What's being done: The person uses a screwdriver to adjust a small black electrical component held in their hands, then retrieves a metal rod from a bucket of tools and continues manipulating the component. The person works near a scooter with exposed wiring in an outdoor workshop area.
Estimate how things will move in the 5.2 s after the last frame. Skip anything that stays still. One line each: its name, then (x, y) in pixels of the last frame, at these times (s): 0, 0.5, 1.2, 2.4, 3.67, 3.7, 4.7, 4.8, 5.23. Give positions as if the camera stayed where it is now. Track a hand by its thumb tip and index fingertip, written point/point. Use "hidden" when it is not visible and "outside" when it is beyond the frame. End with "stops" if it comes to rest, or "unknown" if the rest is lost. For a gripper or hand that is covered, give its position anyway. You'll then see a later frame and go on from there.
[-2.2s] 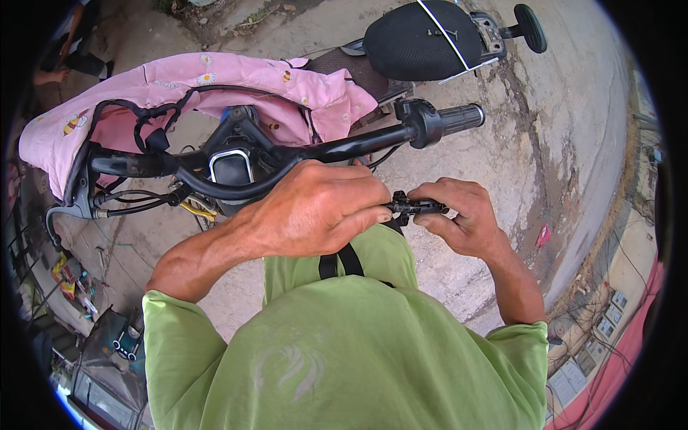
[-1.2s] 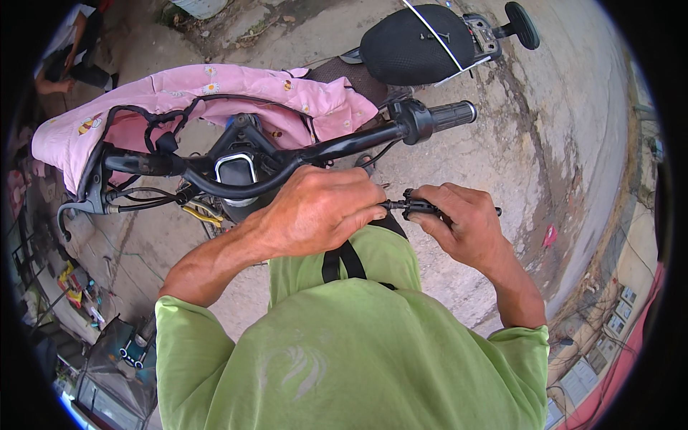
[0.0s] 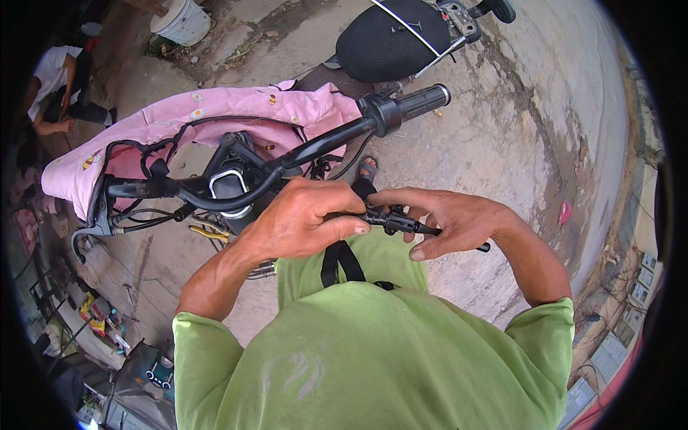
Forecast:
black brake lever with wire: (402, 223) (406, 232) (403, 211) (407, 213) (404, 225) (402, 223) (391, 207) (393, 210) (409, 223)
black brake cable: (353, 216) (358, 221) (353, 207) (375, 203) hidden hidden (357, 207) (357, 207) (368, 219)
left hand: (361, 232)/(357, 215) (364, 238)/(357, 221) (358, 222)/(353, 207) (377, 215)/(371, 204) (370, 232)/(364, 222) (370, 232)/(364, 222) (411, 251)/(386, 221) (412, 252)/(387, 230) (394, 259)/(388, 249)
right hand: (411, 254)/(376, 206) (408, 253)/(397, 228) (396, 228)/(402, 193) (415, 254)/(400, 190) (384, 239)/(407, 222) (382, 233)/(405, 223) (397, 166)/(381, 200) (393, 170)/(381, 205) (410, 193)/(415, 211)

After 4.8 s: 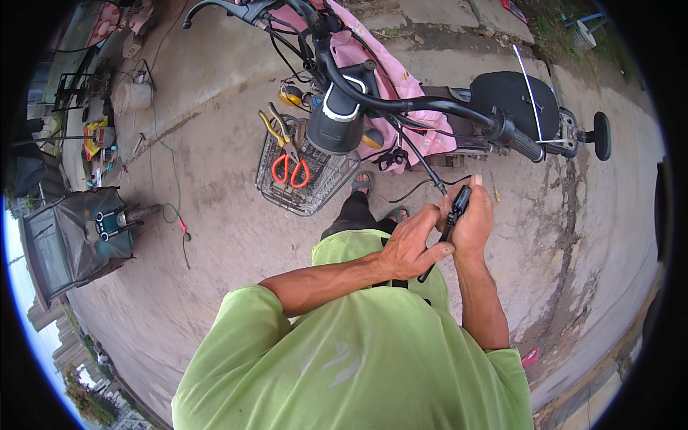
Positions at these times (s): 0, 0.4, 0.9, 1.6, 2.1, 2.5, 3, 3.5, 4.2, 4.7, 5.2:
black brake lever with wire: (458, 207) (460, 229) (465, 219) (480, 220) (500, 235) (511, 258) (521, 295) (536, 300) (503, 274) (511, 271) (602, 251)
wooden-handled screwdriver: (496, 189) (496, 189) (496, 189) (496, 189) (496, 189) (496, 189) (496, 189) (496, 189) (496, 189) (488, 195) (599, 228)
black brake cable: (437, 183) (436, 199) (406, 179) (412, 177) (409, 169) hidden hidden hidden hidden hidden hidden
left hand: (452, 250)/(437, 224) (440, 240)/(447, 224) (442, 222)/(449, 214) (445, 213)/(453, 209) (448, 215)/(466, 206) (382, 259)/(423, 199) (535, 267)/(529, 240) (524, 239)/(517, 235) (490, 200)/(486, 202) (486, 201)/(483, 201) (594, 225)/(595, 220)
right hand: (480, 177)/(451, 198) (478, 204)/(468, 225) (478, 194)/(468, 214) (473, 221)/(479, 206) (516, 225)/(489, 208) (522, 258)/(508, 236) (531, 288)/(526, 281) (542, 296)/(539, 291) (505, 270)/(499, 271) (513, 265)/(506, 266) (606, 252)/(601, 237)

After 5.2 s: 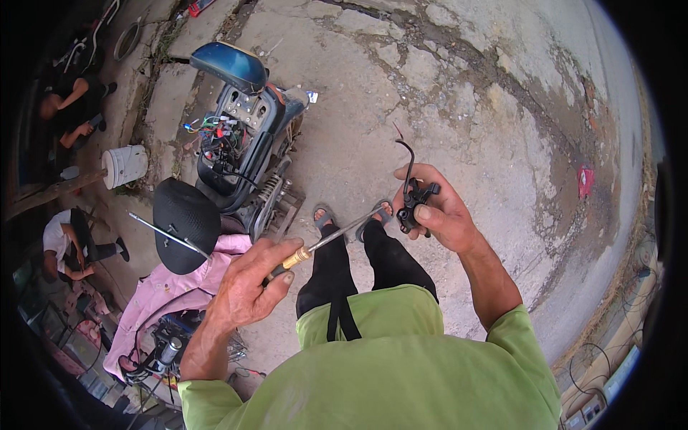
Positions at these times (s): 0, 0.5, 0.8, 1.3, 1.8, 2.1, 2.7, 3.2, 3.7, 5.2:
black brake lever with wire: (413, 204) (378, 293) (356, 333) (323, 361) (334, 361) (331, 360) (342, 364) (350, 372) (369, 370) (368, 355)
wooden-handled screwdriver: (308, 252) (222, 384) (215, 406) (223, 426) (235, 429) (234, 416) (235, 408) (246, 417) (233, 414) (229, 395)
left hand: (284, 276)/(295, 244) (196, 380)/(202, 363) (187, 399)/(196, 395) (190, 413)/(211, 416) (192, 410)/(212, 416) (198, 402)/(199, 399) (201, 401)/(201, 398) (207, 403)/(216, 403) (194, 405)/(201, 404) (212, 398)/(214, 381)
right hand: (415, 209)/(396, 172) (369, 335)/(347, 238) (343, 366)/(328, 280) (315, 398)/(294, 324) (329, 380)/(324, 355) (325, 370)/(329, 354) (333, 376)/(319, 354) (337, 388)/(328, 367) (346, 385)/(345, 358) (344, 354)/(338, 341)

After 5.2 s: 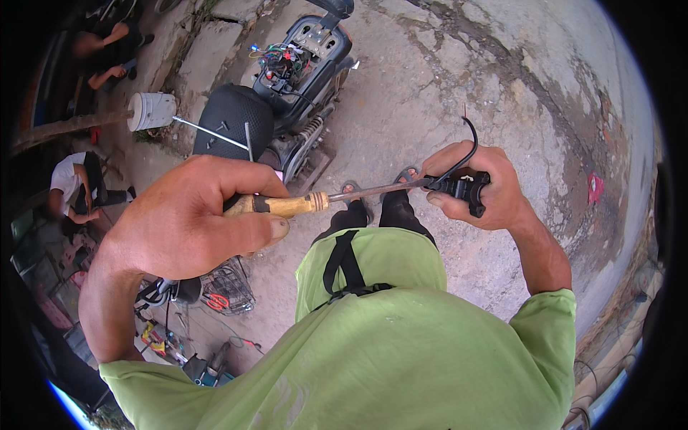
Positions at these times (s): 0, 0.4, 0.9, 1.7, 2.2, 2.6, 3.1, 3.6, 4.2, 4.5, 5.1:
black brake lever with wire: (460, 189) (464, 206) (467, 214) (456, 216) (452, 220) (457, 230) (448, 207) (450, 167) (441, 146) (440, 141) (431, 125)
wooden-handled screwdriver: (319, 201) (329, 219) (346, 239) (365, 222) (364, 238) (335, 266) (321, 257) (325, 235) (324, 219) (315, 200) (307, 182)
left hand: (274, 232)/(280, 215) (281, 257)/(292, 236) (281, 273)/(304, 231) (295, 249)/(321, 216) (316, 281)/(335, 243) (278, 293)/(299, 265) (290, 294)/(293, 262) (297, 277)/(314, 272) (298, 276)/(305, 253) (283, 264)/(287, 244) (263, 258)/(261, 230)
right hand: (433, 197)/(433, 172) (440, 206)/(443, 182) (440, 220)/(443, 193) (440, 211)/(443, 196) (431, 215)/(442, 193) (430, 237)/(430, 216) (416, 211)/(416, 187) (418, 162)/(420, 135) (416, 148)/(411, 116) (415, 138)/(408, 112) (411, 124)/(392, 95)

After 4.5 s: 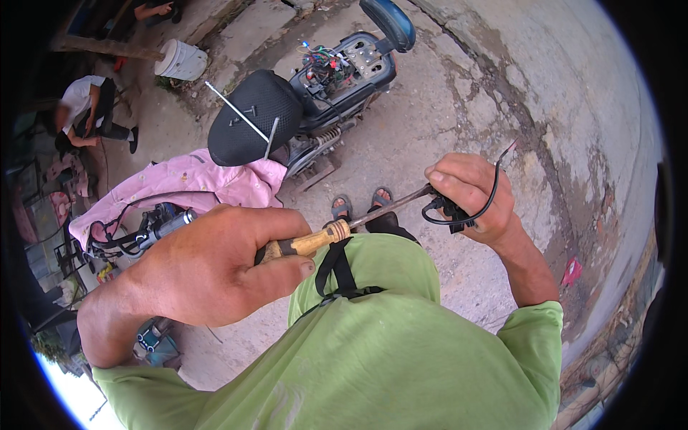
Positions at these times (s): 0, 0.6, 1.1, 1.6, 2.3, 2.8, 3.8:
black brake lever with wire: (451, 210) (448, 193) (458, 172) (473, 170) (467, 179) (473, 162) (467, 156)
wooden-handled screwdriver: (339, 230) (337, 214) (340, 181) (342, 163) (364, 183) (401, 144) (371, 161)
left hand: (298, 276)/(302, 258) (282, 267)/(284, 240) (257, 253)/(277, 192) (246, 232)/(253, 155) (274, 263)/(289, 169) (298, 187)/(323, 102) (264, 216)/(311, 150)
right hand: (431, 198)/(435, 179) (432, 184)/(428, 159) (427, 175)/(428, 143) (435, 181)/(439, 146) (431, 185)/(434, 156) (443, 167)/(442, 138) (436, 164)/(435, 136)

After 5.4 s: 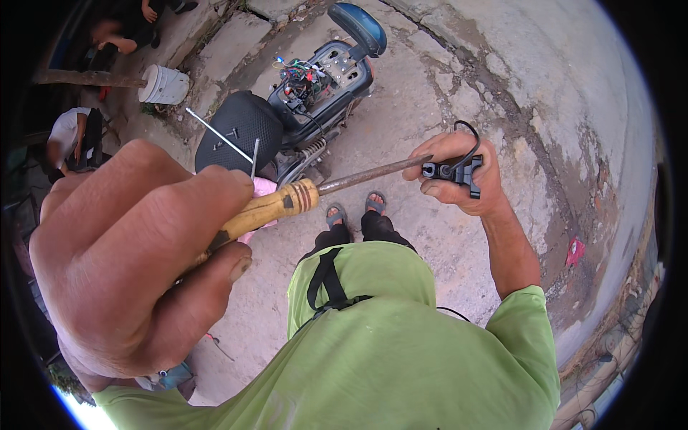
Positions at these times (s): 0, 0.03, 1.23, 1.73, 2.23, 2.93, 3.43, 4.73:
black brake lever with wire: (454, 172) (455, 172) (469, 169) (456, 172) (433, 182) (408, 199) (356, 219) (200, 372)
wooden-handled screwdriver: (303, 195) (304, 194) (305, 206) (313, 200) (306, 208) (286, 226) (258, 273) (219, 371)
left hand: (207, 253)/(217, 187) (211, 254)/(221, 190) (249, 267)/(238, 199) (250, 257)/(251, 197) (249, 257)/(262, 218) (239, 267)/(250, 235) (246, 306)/(247, 286) (228, 383)/(225, 373)
right hand: (424, 191)/(419, 157) (424, 191)/(420, 158) (441, 196)/(430, 153) (421, 192)/(420, 154) (406, 190)/(405, 163) (388, 190)/(379, 165) (348, 213)/(323, 203) (207, 379)/(206, 373)

